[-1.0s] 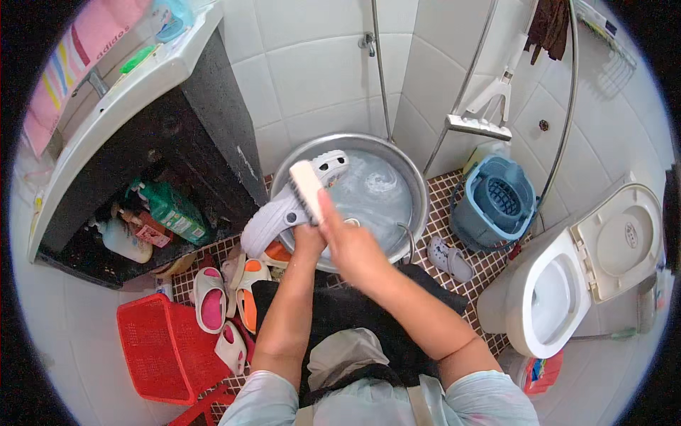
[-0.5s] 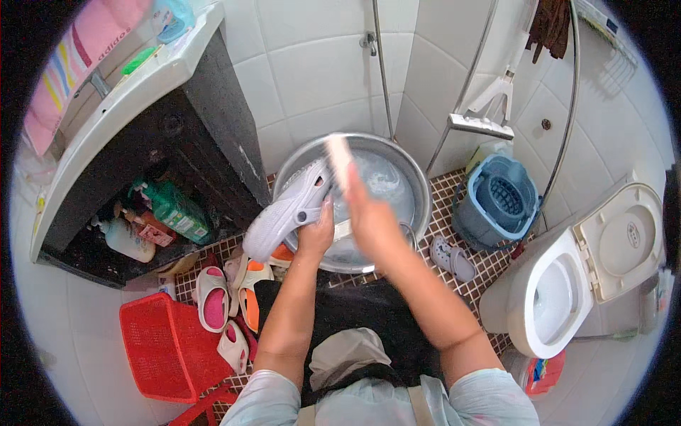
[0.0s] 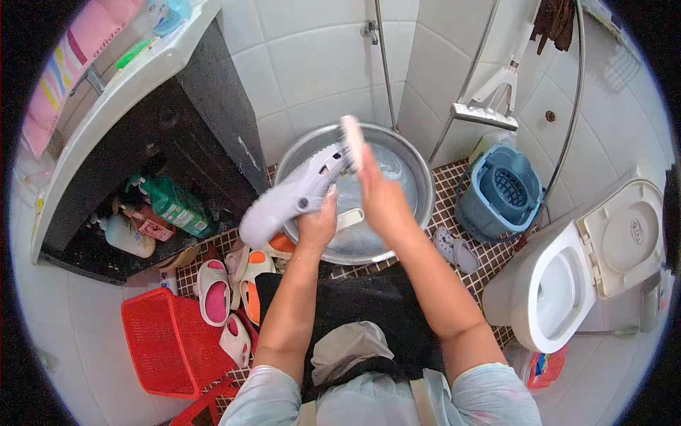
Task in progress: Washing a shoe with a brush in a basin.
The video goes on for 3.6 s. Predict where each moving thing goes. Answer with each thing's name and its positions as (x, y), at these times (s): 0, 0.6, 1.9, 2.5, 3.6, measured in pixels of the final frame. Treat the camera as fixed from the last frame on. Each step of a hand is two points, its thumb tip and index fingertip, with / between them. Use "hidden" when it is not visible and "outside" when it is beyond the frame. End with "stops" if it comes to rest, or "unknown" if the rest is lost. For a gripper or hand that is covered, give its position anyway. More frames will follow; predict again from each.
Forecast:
lavender clog shoe: (295, 194) (297, 193) (302, 189) (304, 184) (345, 207)
cream scrub brush with dark bristles: (353, 146) (357, 145) (363, 157) (356, 150) (369, 187)
left hand: (334, 196)/(327, 176) (334, 195)/(327, 175) (340, 193)/(329, 170) (345, 192)/(339, 175) (339, 207)/(338, 191)
right hand: (362, 177)/(368, 149) (364, 174)/(370, 147) (369, 193)/(375, 163) (363, 190)/(363, 158) (347, 224)/(371, 188)

